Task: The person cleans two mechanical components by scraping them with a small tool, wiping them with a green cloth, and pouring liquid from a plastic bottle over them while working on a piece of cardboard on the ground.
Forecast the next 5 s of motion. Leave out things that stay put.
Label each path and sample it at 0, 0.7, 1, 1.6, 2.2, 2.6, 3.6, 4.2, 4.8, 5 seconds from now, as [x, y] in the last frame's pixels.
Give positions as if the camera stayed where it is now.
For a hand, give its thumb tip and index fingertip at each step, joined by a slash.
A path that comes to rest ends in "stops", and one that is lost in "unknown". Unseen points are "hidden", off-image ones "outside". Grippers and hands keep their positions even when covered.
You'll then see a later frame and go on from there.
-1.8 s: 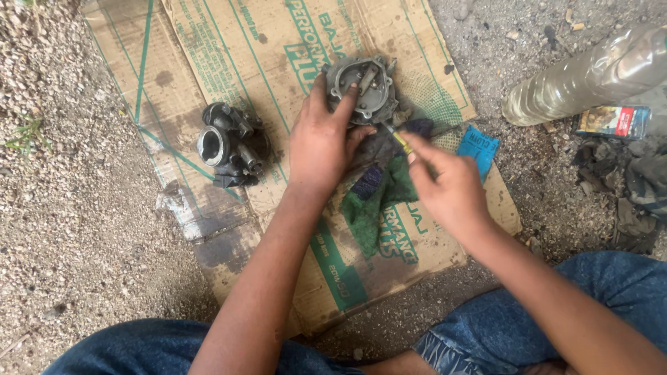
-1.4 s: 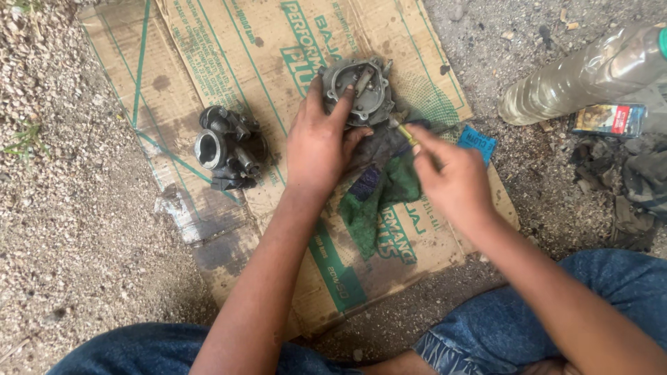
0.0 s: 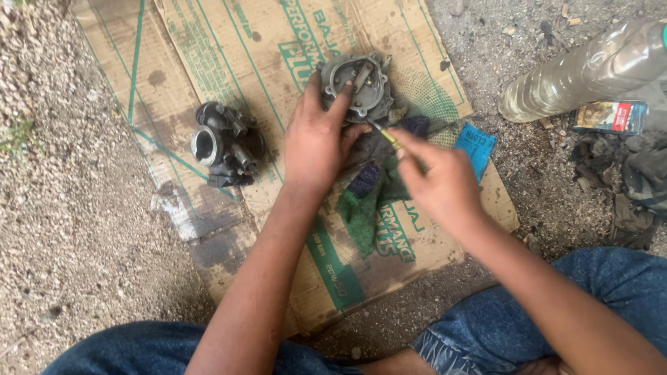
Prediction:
small yellow-handled scraping tool: [394, 143] [392, 149] [399, 152] [451, 129] [415, 146] [419, 138] [417, 145] [420, 143] [407, 152] [409, 151]
round grey metal component: [355, 89] [360, 95] [365, 101] [364, 105] [361, 94] stops
left hand: [367, 131]/[350, 81] [363, 136]/[353, 86] [345, 155]/[357, 83] [353, 132]/[340, 63] [372, 125]/[351, 67] [371, 131]/[357, 76] [365, 122]/[363, 76] stops
right hand: [403, 158]/[390, 141] [405, 162]/[393, 139] [408, 164]/[398, 138] [454, 141]/[443, 115] [426, 163]/[412, 139] [427, 151]/[418, 127] [422, 158]/[413, 135] [426, 159]/[416, 136] [415, 167]/[405, 142] [416, 170]/[405, 145]

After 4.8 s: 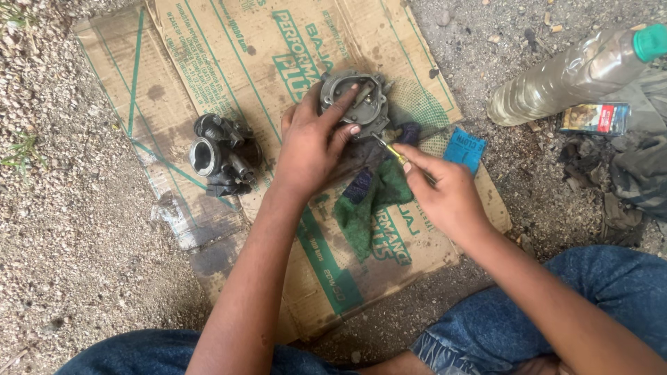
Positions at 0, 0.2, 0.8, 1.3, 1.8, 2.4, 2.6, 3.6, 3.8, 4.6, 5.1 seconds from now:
small yellow-handled scraping tool: [399, 157] [401, 156] [392, 158] [407, 152] [406, 152] [415, 144] [416, 142] [432, 187] [470, 155] [398, 146] [394, 147]
green cloth: [372, 193] [372, 193] [372, 193] [372, 193] [372, 193] [372, 193] [372, 193] [389, 218] [384, 213] [358, 216] [358, 216]
left hand: [357, 130]/[355, 86] [357, 131]/[354, 88] [358, 133]/[354, 89] [357, 132]/[354, 91] [357, 132]/[352, 90] [358, 132]/[353, 91] [359, 132]/[354, 91] [406, 208]/[409, 190] [393, 203]/[390, 195] [357, 163]/[349, 85] [357, 165]/[350, 86]
right hand: [407, 172]/[397, 148] [408, 174]/[396, 151] [402, 173]/[391, 148] [415, 167]/[406, 142] [413, 167]/[406, 143] [422, 156]/[414, 134] [422, 152]/[414, 132] [441, 192]/[425, 186] [478, 161]/[463, 155] [403, 158]/[396, 135] [402, 161]/[395, 141]

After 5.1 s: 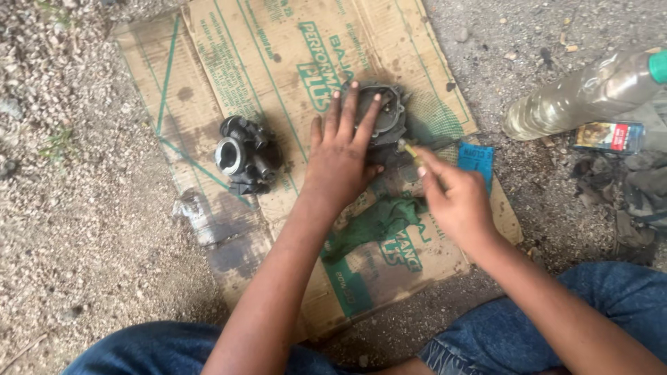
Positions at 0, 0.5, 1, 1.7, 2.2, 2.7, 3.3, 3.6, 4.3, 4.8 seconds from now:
left hand: [378, 172]/[376, 95] [379, 173]/[377, 95] [378, 172]/[377, 94] [380, 173]/[380, 95] [380, 173]/[380, 95] [379, 173]/[379, 94] [381, 175]/[379, 94] [396, 146]/[360, 83] [374, 154]/[360, 89] [374, 153]/[357, 91]
right hand: [423, 170]/[416, 150] [423, 173]/[417, 148] [421, 170]/[414, 151] [424, 176]/[418, 154] [426, 176]/[418, 153] [433, 171]/[428, 147] [427, 173]/[421, 152] [427, 172]/[421, 147] [437, 173]/[429, 153] [422, 173]/[415, 155]

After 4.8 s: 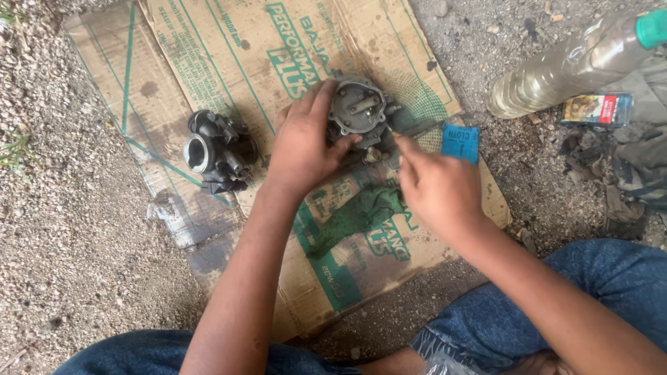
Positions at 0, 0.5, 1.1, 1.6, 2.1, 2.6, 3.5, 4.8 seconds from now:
right hand: [403, 159]/[395, 140] [392, 165]/[389, 134] [397, 158]/[394, 137] [413, 150]/[404, 131] [412, 152]/[404, 133] [418, 153]/[410, 135] [397, 168]/[390, 139] [411, 149]/[402, 128]

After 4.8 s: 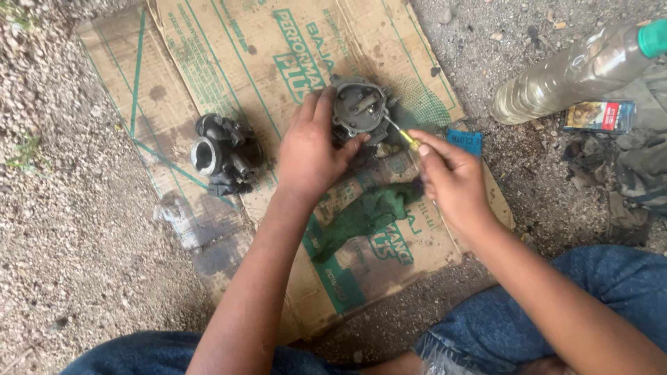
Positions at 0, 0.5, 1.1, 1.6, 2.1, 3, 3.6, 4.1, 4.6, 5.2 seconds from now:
small yellow-handled scraping tool: [411, 141] [393, 153] [406, 141] [407, 140] [408, 130] [403, 134] [409, 131] [396, 139] [406, 133] [408, 137]
left hand: [362, 140]/[331, 85] [364, 140]/[332, 83] [366, 145]/[332, 87] [366, 145]/[332, 87] [367, 145]/[333, 85] [369, 171]/[369, 134] [400, 137]/[387, 94] [424, 163]/[406, 116] [378, 146]/[324, 65] [361, 149]/[338, 78]
right hand: [419, 154]/[410, 134] [402, 164]/[393, 143] [411, 159]/[405, 135] [412, 155]/[405, 132] [412, 143]/[406, 119] [408, 147]/[402, 121] [416, 145]/[411, 118] [403, 154]/[400, 130] [415, 151]/[409, 126] [418, 154]/[408, 133]

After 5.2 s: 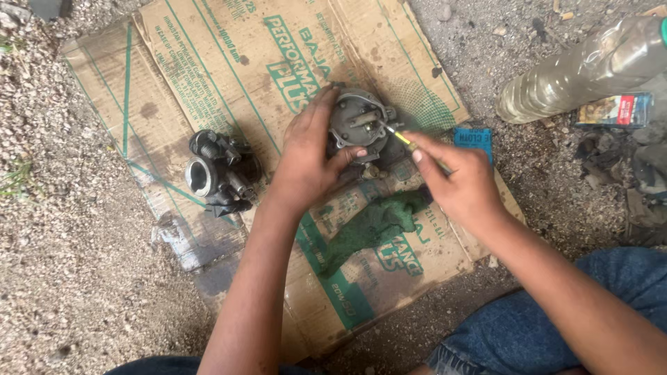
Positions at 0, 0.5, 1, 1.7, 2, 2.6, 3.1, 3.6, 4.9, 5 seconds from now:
small yellow-handled scraping tool: [406, 141] [400, 132] [401, 122] [400, 121] [424, 120] [409, 120] [403, 116] [405, 127] [421, 126] [420, 122]
round grey metal component: [359, 124] [362, 128] [369, 131] [377, 131] [379, 133] [377, 133] [375, 131] [373, 134] [372, 145] [369, 140]
left hand: [360, 155]/[333, 87] [366, 161]/[340, 79] [389, 154]/[342, 109] [390, 147]/[343, 111] [388, 151]/[343, 111] [389, 150]/[341, 107] [384, 152]/[339, 105] [385, 150]/[339, 107] [382, 150]/[333, 114] [382, 151]/[331, 116]
right hand: [417, 157]/[406, 137] [411, 155]/[404, 138] [424, 167]/[405, 121] [410, 149]/[410, 115] [432, 139]/[428, 111] [422, 141]/[408, 114] [417, 142]/[407, 112] [415, 145]/[411, 119] [430, 139]/[435, 128] [427, 133]/[428, 120]

